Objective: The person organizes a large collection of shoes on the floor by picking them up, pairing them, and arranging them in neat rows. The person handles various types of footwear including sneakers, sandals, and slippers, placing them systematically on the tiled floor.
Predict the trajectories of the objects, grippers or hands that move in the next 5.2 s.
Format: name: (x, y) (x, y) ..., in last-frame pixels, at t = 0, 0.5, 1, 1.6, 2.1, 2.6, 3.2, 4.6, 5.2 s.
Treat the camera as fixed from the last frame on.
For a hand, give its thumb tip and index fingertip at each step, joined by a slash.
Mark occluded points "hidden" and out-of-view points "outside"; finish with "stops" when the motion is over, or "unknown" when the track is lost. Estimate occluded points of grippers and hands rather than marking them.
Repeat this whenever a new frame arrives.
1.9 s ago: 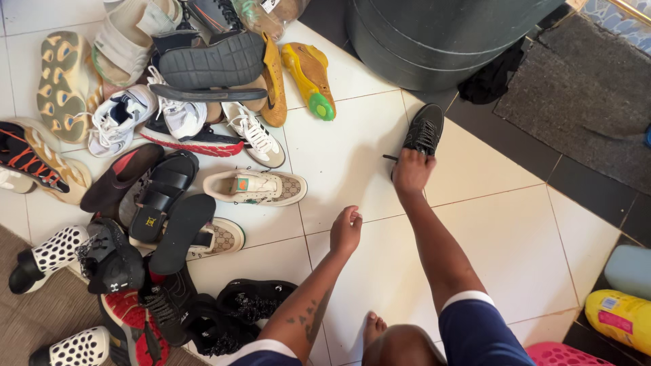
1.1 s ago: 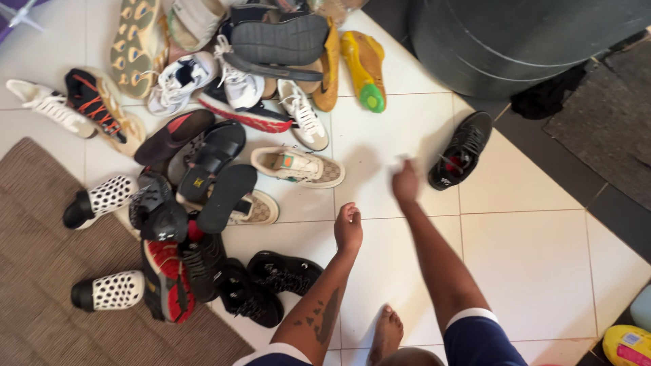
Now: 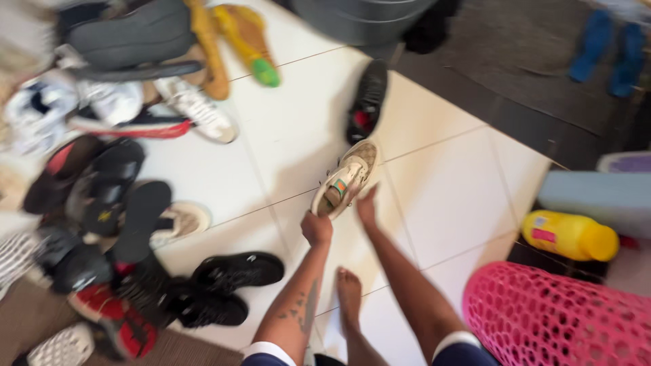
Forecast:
beige patterned sneaker: (344, 181) (387, 167) (390, 138) stops
beige patterned sneaker: (175, 223) (175, 223) (175, 223) (175, 223) (175, 223) (175, 223) (175, 223) (175, 223) (177, 197)
black sneaker with speckled laces: (238, 271) (238, 271) (231, 266) (259, 215) (281, 154) (286, 174) stops
black sneaker with speckled laces: (206, 306) (206, 306) (206, 306) (206, 306) (206, 306) (179, 270) (245, 246) (316, 194) (316, 194)
left hand: (323, 210)/(317, 213) (367, 220)/(352, 207) (273, 246)/(251, 240) (259, 222)/(254, 232) (295, 178)/(296, 180) (220, 247)/(195, 259) (273, 251)/(275, 249) (237, 205)/(211, 205) (202, 193)/(196, 212)
right hand: (353, 183)/(380, 175) (375, 199)/(390, 190) (281, 256)/(287, 238) (306, 196)/(314, 189) (295, 181)/(306, 165) (270, 221)/(280, 217) (267, 222)/(281, 209) (255, 207)/(266, 182) (233, 222)/(235, 217)

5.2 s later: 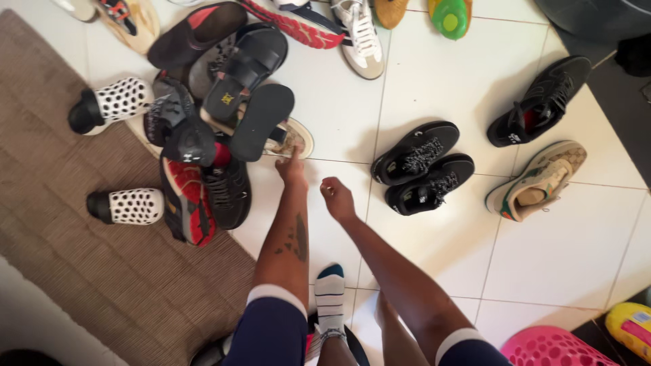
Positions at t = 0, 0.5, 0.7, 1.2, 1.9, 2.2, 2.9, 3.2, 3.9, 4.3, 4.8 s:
beige patterned sneaker: (537, 181) (537, 181) (537, 181) (537, 181) (537, 181) (537, 181) (570, 216) (569, 198) (614, 176) stops
beige patterned sneaker: (281, 139) (278, 147) (322, 201) (435, 276) (559, 287) (575, 244) (581, 201) (602, 169) (605, 154) stops
black slide sandal: (261, 122) (269, 108) (292, 172) (244, 273) stops
black slide sandal with gold logo: (244, 74) (243, 69) (246, 101) stops
left hand: (299, 144)/(281, 158) (290, 157)/(292, 152) (317, 210)/(330, 198) (405, 304)/(387, 277) (528, 249)/(492, 195) (504, 276)/(482, 223) (483, 216)/(480, 190) (492, 190)/(483, 162) (494, 203)/(496, 182) (530, 285)/(521, 263) outside
right hand: (320, 187)/(323, 182) (353, 194)/(349, 189) (376, 206)/(372, 201) (460, 268)/(453, 264) (478, 296)/(494, 269) (487, 271)/(478, 266) (511, 241)/(516, 236) (512, 230)/(522, 221) (519, 222)/(533, 232) (525, 275)/(523, 275) outside

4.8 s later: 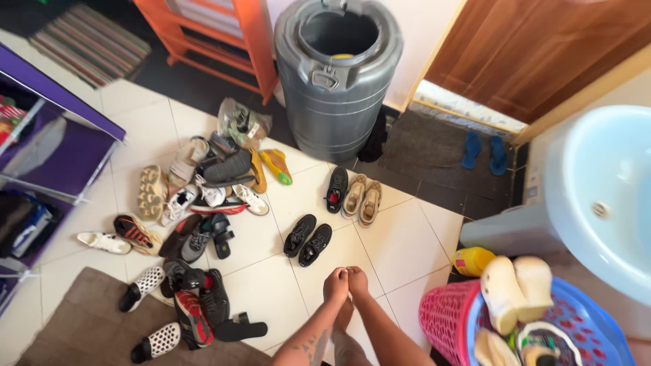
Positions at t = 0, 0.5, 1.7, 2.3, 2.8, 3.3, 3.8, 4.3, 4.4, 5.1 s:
grey sneaker with black heel: (183, 276) (183, 276) (183, 276) (183, 276) (183, 276) (183, 276) (181, 254) (186, 249) (187, 252) (280, 269)
grey sneaker with black heel: (197, 240) (197, 240) (197, 240) (197, 240) (197, 240) (197, 240) (199, 222) (184, 215) (185, 217) (313, 277)
left hand: (346, 267)/(346, 266) (290, 339)/(291, 332) outside outside/(166, 361) (163, 296)/(164, 296) (195, 266)/(188, 268) (201, 258)/(193, 261) (202, 257)/(191, 253) (202, 264)/(195, 257) (286, 299)/(289, 293)
right hand: (347, 261)/(345, 262) (306, 321)/(306, 321) outside (175, 344)/(180, 343) (173, 263)/(180, 266) (199, 226)/(205, 224) (213, 208)/(212, 205) (194, 214)/(192, 207) (202, 222)/(203, 219) (306, 297)/(316, 284)

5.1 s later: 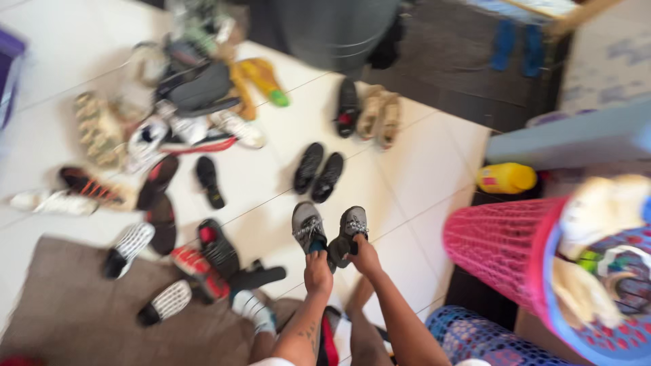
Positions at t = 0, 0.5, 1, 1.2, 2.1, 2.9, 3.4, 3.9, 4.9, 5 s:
grey sneaker with black heel: (310, 231) (392, 209) (415, 165) (419, 161) (406, 128) stops
grey sneaker with black heel: (351, 233) (422, 207) (434, 183) (440, 175) (427, 136) stops
left hand: (324, 264)/(326, 257) (388, 243)/(392, 241) (407, 195)/(409, 194) (411, 189)/(414, 187) (412, 177)/(409, 170) (432, 241)/(431, 230) (396, 349)/(395, 334) outside outside outside
right hand: (347, 258)/(356, 241) (414, 242)/(419, 228) (427, 212)/(428, 201) (429, 203)/(431, 194) (407, 184)/(409, 180) (435, 238)/(434, 234) (395, 338)/(397, 320) outside/(308, 363) outside outside

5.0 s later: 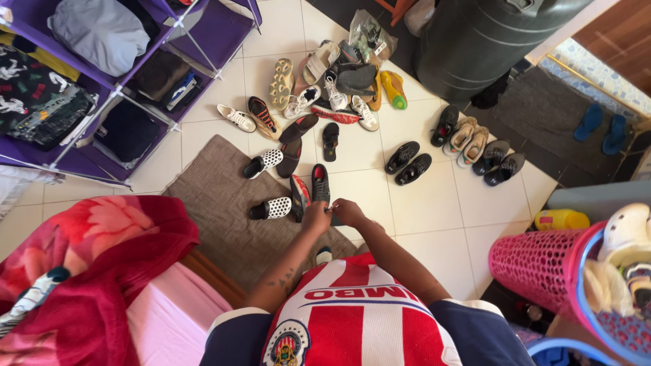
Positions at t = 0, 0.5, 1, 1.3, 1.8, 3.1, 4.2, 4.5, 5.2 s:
dark running shoe with red sole: (336, 114) (336, 114) (336, 114) (336, 114) (336, 114) (336, 114) (336, 114) (336, 114) (342, 99)
left hand: (330, 210)/(326, 204) (363, 180)/(358, 175) (383, 173)/(376, 169) (373, 183)/(365, 178) (338, 174)/(336, 169) (331, 136)/(330, 134) (346, 98)/(345, 98) (339, 101)/(338, 100) (353, 121)/(354, 117)
right hand: (330, 208)/(332, 206) (366, 176)/(367, 176) (382, 166)/(380, 167) (368, 173)/(368, 174) (342, 167)/(341, 167) (344, 132)/(344, 135) (347, 93)/(348, 96) (339, 98)/(339, 102) (353, 110)/(351, 108)

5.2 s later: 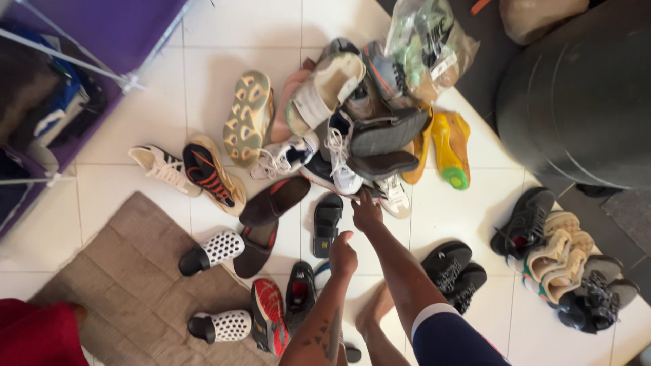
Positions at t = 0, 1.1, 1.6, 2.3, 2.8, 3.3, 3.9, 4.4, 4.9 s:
dark running shoe with red sole: (336, 183) (450, 233) (515, 240) (511, 212) (499, 198) (523, 217) (509, 196) stops
yellow football boot with green heel: (451, 148) (451, 148) (451, 148) (451, 148) (456, 143) (463, 129) stops
left hand: (345, 245)/(350, 234) (428, 248)/(417, 242) (468, 267)/(462, 246) (448, 270)/(445, 255) (432, 251)/(428, 235) (446, 261)/(444, 247) (435, 259)/(432, 246) (396, 313)/(398, 297) outside
right hand: (353, 209)/(350, 202) (432, 265)/(447, 250) (465, 265)/(468, 261) (464, 239)/(468, 232) (448, 221)/(453, 214) (468, 233)/(472, 224) (447, 234)/(447, 241) (427, 286)/(409, 283) outside

